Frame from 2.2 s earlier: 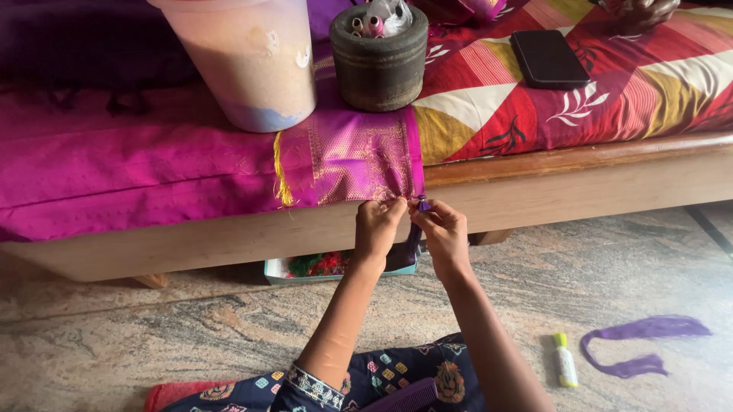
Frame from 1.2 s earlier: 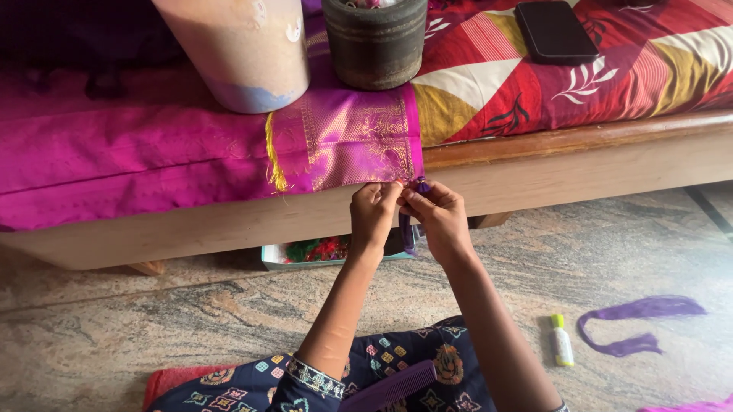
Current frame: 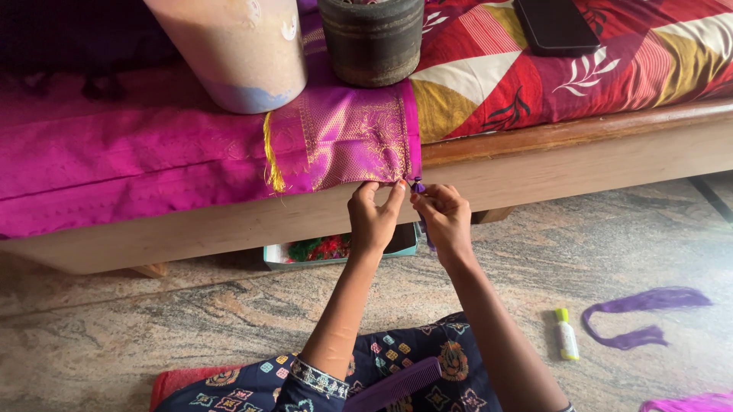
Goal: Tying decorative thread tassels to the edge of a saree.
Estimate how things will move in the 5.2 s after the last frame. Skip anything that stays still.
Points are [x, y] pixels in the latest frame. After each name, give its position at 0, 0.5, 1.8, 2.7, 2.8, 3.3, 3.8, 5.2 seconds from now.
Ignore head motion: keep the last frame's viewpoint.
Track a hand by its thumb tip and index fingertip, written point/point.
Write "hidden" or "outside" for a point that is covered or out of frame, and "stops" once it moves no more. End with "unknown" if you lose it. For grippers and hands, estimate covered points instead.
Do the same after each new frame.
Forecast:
dark purple thread strand with needle: [426, 232] [419, 233] [411, 229] [414, 233] [416, 231] [412, 232] [428, 226] [422, 209]
left hand: [400, 182]/[398, 179] [400, 181]/[401, 181] [396, 161]/[405, 163] [413, 188]/[423, 171] [412, 186]/[425, 172] [418, 176]/[429, 179] [411, 178]/[425, 171] [414, 173]/[429, 163]
right hand: [414, 197]/[415, 192] [415, 199]/[418, 193] [399, 189]/[397, 185] [426, 174]/[426, 166] [425, 168]/[423, 163] [423, 159]/[424, 158] [425, 152]/[421, 149] [426, 149]/[422, 146]

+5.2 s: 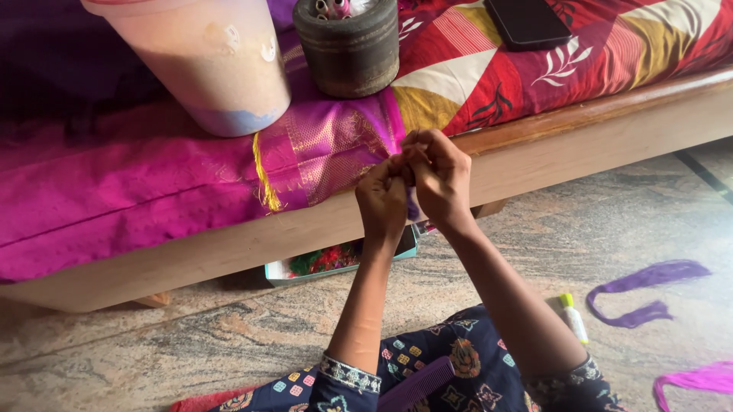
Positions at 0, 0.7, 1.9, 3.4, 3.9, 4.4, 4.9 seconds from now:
dark purple thread strand with needle: [412, 206] [392, 211] [396, 214] [410, 227] [391, 206] [395, 214] [381, 197]
left hand: [401, 172]/[415, 162] [383, 174]/[396, 177] [383, 166]/[396, 159] [387, 173]/[398, 166] [379, 173]/[396, 170] [377, 165]/[391, 149] [367, 177]/[389, 172]
right hand: [410, 148]/[405, 146] [396, 152]/[389, 148] [395, 137]/[386, 140] [390, 164]/[378, 151] [382, 122]/[374, 126] [382, 139]/[371, 134] [379, 115]/[374, 119]

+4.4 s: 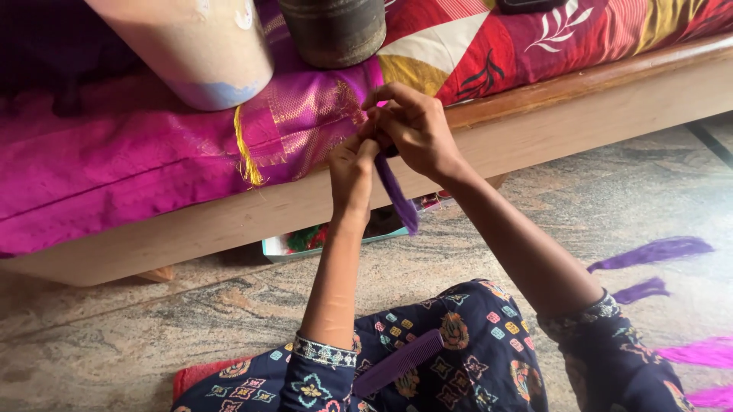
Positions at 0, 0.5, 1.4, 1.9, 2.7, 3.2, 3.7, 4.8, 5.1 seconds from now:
dark purple thread strand with needle: [393, 189] [378, 172] [384, 83] [391, 80] [384, 210] [379, 199] [380, 174] [419, 191] [449, 276]
left hand: [374, 138]/[388, 121] [364, 151]/[387, 145] [370, 163]/[393, 157] [380, 167]/[387, 152] [370, 166]/[358, 179] [374, 171]/[358, 183] [368, 172]/[371, 173] [353, 310]/[358, 308] [351, 367]/[354, 357]
right hand: [378, 109]/[366, 104] [374, 82]/[369, 87] outside outside [387, 280]/[384, 282] [394, 162]/[381, 179] [378, 183]/[373, 183] [441, 250]/[430, 254] [466, 288]/[469, 277]

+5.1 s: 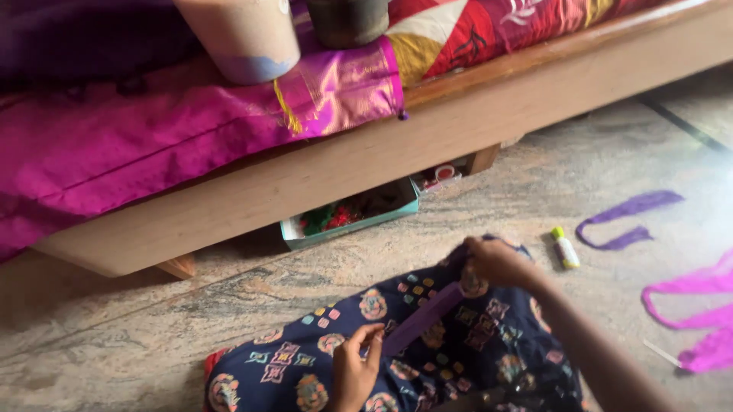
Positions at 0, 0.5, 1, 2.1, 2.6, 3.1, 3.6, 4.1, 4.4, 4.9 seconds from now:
dark purple thread strand with needle: [456, 254] [402, 346] [431, 341] [432, 233] [428, 221] [461, 215] [452, 196] [410, 167] stops
left hand: [378, 334]/[380, 327] [379, 375]/[374, 350] [427, 374]/[423, 361] [373, 343]/[376, 331] [392, 326]/[383, 318] unknown
right hand: [472, 262]/[474, 253] [404, 330]/[400, 312] [438, 329]/[432, 326] [454, 210]/[451, 203] [437, 199]/[435, 195] [467, 193]/[462, 190] [429, 166]/[425, 162] [400, 137]/[399, 133] stops

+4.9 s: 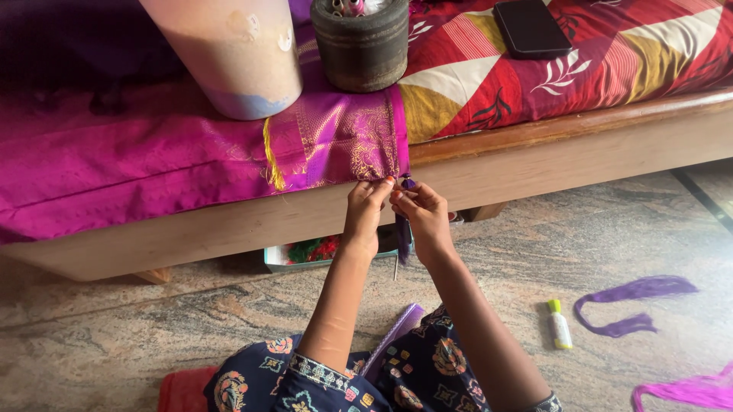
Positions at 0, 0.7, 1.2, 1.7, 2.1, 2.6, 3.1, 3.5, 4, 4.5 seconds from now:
dark purple thread strand with needle: [403, 232] [398, 233] [411, 229] [409, 233] [410, 233] [406, 231] [399, 219] [409, 217] [411, 213] [402, 215]
left hand: [389, 179]/[392, 180] [392, 182]/[393, 184] [392, 181]/[394, 182] [392, 181]/[394, 185] [392, 181]/[393, 185] [392, 181]/[393, 183] [394, 179]/[397, 177] [401, 183]/[402, 185] [403, 178]/[411, 164] [404, 169]/[416, 168]
right hand: [399, 192]/[397, 188] [396, 188]/[393, 185] [404, 196]/[403, 194] [402, 194]/[402, 196] [402, 196]/[401, 197] [401, 196]/[400, 193] [416, 185]/[425, 177] [416, 166]/[416, 164] [408, 164]/[404, 157] [411, 148]/[405, 146]

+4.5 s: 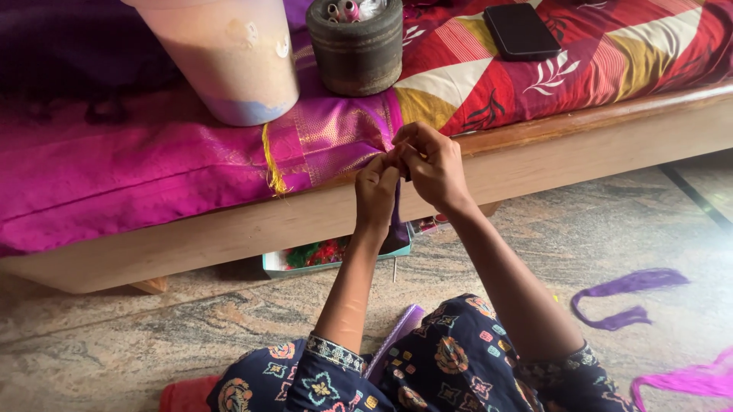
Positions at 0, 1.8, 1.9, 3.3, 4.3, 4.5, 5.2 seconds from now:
dark purple thread strand with needle: [396, 212] [419, 222] [418, 221] [404, 125] [423, 145] [411, 204] [384, 194]
left hand: [396, 167]/[409, 165] [415, 143]/[421, 137] [413, 145]/[420, 139] [379, 163]/[402, 161] [388, 178]/[378, 164] [384, 180]/[371, 179] [381, 187]/[370, 197]
right hand: [402, 145]/[396, 142] [425, 130]/[424, 126] [425, 130]/[424, 126] unknown

